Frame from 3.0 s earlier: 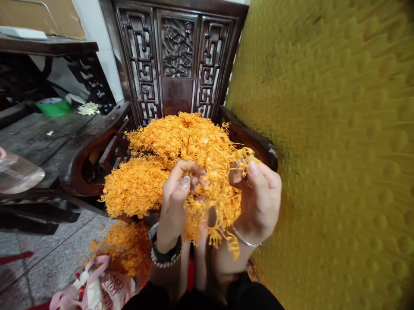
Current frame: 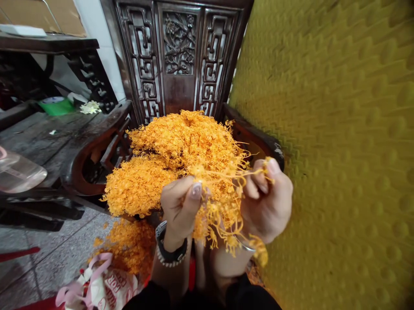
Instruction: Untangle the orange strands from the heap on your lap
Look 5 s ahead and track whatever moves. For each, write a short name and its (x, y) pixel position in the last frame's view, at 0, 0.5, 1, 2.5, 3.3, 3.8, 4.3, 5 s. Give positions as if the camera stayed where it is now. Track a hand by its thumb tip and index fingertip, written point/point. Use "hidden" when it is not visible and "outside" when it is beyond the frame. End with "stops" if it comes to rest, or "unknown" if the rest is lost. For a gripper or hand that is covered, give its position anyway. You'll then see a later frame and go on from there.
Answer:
tangled orange plastic strand sprig: (225, 202) (223, 205) (222, 207) hidden (193, 230) (211, 197) (207, 200) (201, 208)
left hand: (203, 188)/(203, 210) (104, 205)/(123, 214) (182, 177)/(175, 173) (157, 163)/(177, 190) (147, 178)/(174, 193) (176, 174)/(171, 202) (168, 195)/(170, 228) (156, 192)/(176, 207)

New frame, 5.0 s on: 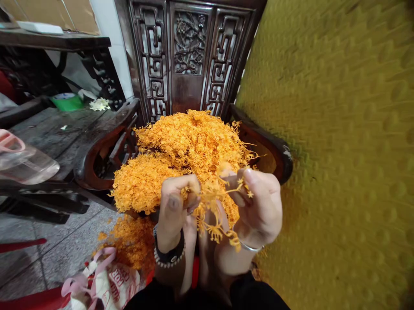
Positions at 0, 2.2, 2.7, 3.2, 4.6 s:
tangled orange plastic strand sprig: (217, 207) (205, 212) (177, 248) (145, 289) (196, 275)
left hand: (176, 189)/(189, 205) (221, 181)/(201, 193) unknown

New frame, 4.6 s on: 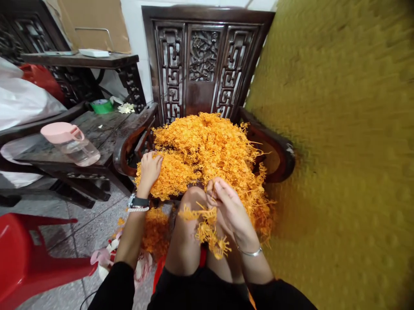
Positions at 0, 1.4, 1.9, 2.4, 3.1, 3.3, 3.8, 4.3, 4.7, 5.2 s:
tangled orange plastic strand sprig: (207, 228) (232, 149) (225, 155) (219, 158) (221, 161) (216, 158) (211, 164) (213, 167) (205, 153) (214, 159)
left hand: (163, 159)/(164, 159) (220, 145)/(226, 133) (214, 144)/(224, 141) (208, 130)/(224, 124) (211, 130)/(226, 121) (197, 134)/(221, 130) (191, 144)/(198, 138) (181, 140)/(190, 145) (169, 132)/(175, 120) (197, 142)/(203, 153)
right hand: (215, 184)/(210, 193) (251, 115)/(241, 121) (252, 123)/(248, 123) (245, 144)/(237, 151) (212, 148)/(214, 156) (210, 145)/(217, 158) (206, 149)/(208, 155) (211, 151)/(213, 164) (217, 136)/(215, 148) (227, 137)/(226, 149)

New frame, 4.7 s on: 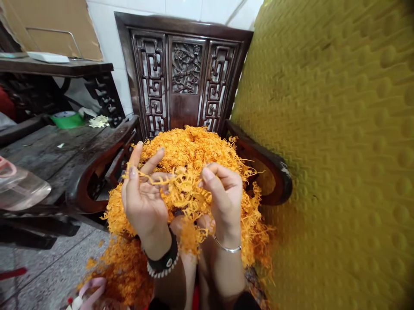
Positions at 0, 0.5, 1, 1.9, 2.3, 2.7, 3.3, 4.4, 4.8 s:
tangled orange plastic strand sprig: (188, 196) (200, 212) (202, 232) (216, 241) (244, 265) (196, 245) (214, 241) (199, 220) (208, 207)
left hand: (135, 166)/(143, 147) (173, 187)/(183, 200) (198, 176)/(195, 190) (199, 170)/(193, 197) (155, 163)/(164, 192) (166, 177)/(175, 180) (212, 179)/(198, 206) (166, 165)/(172, 198) (139, 169)/(156, 194)
right hand: (202, 171)/(201, 188) (217, 174)/(216, 191) (190, 214)/(197, 208) (214, 191)/(225, 203) (239, 190)/(235, 204) (219, 171)/(223, 186) (215, 193)/(223, 206) (205, 221)/(212, 229) unknown

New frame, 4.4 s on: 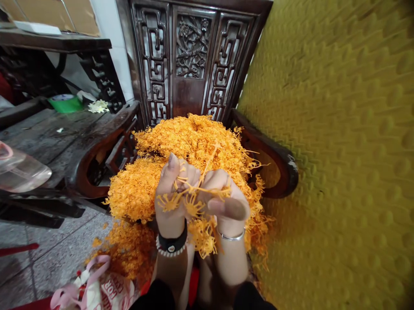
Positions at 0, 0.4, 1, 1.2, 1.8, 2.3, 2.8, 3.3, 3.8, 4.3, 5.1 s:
tangled orange plastic strand sprig: (202, 211) (212, 198) (224, 182) (225, 188) (219, 199) (213, 189) (224, 191) (224, 173) (214, 191) (214, 194) (221, 180)
left hand: (167, 150)/(174, 187) (138, 153)/(157, 182) (184, 161)/(199, 164) (218, 168)/(215, 176) (221, 173)/(209, 187) (218, 169)/(208, 188) (144, 152)/(165, 181) (219, 172)/(224, 176) (214, 168)/(215, 186) unknown

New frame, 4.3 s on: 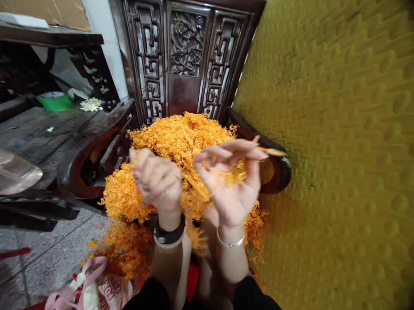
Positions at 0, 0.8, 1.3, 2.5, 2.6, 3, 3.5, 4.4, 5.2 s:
tangled orange plastic strand sprig: (210, 189) (217, 176) (207, 190) (212, 190) (211, 189) (217, 198) (223, 193) (229, 186) (241, 190)
right hand: (250, 157)/(252, 163) (231, 148)/(205, 135) (221, 152)/(215, 167) (242, 147)/(238, 186) (248, 144)/(241, 185) (277, 148)/(253, 186) (307, 141)/(270, 173) (304, 148)/(313, 134) (309, 151)/(320, 142)

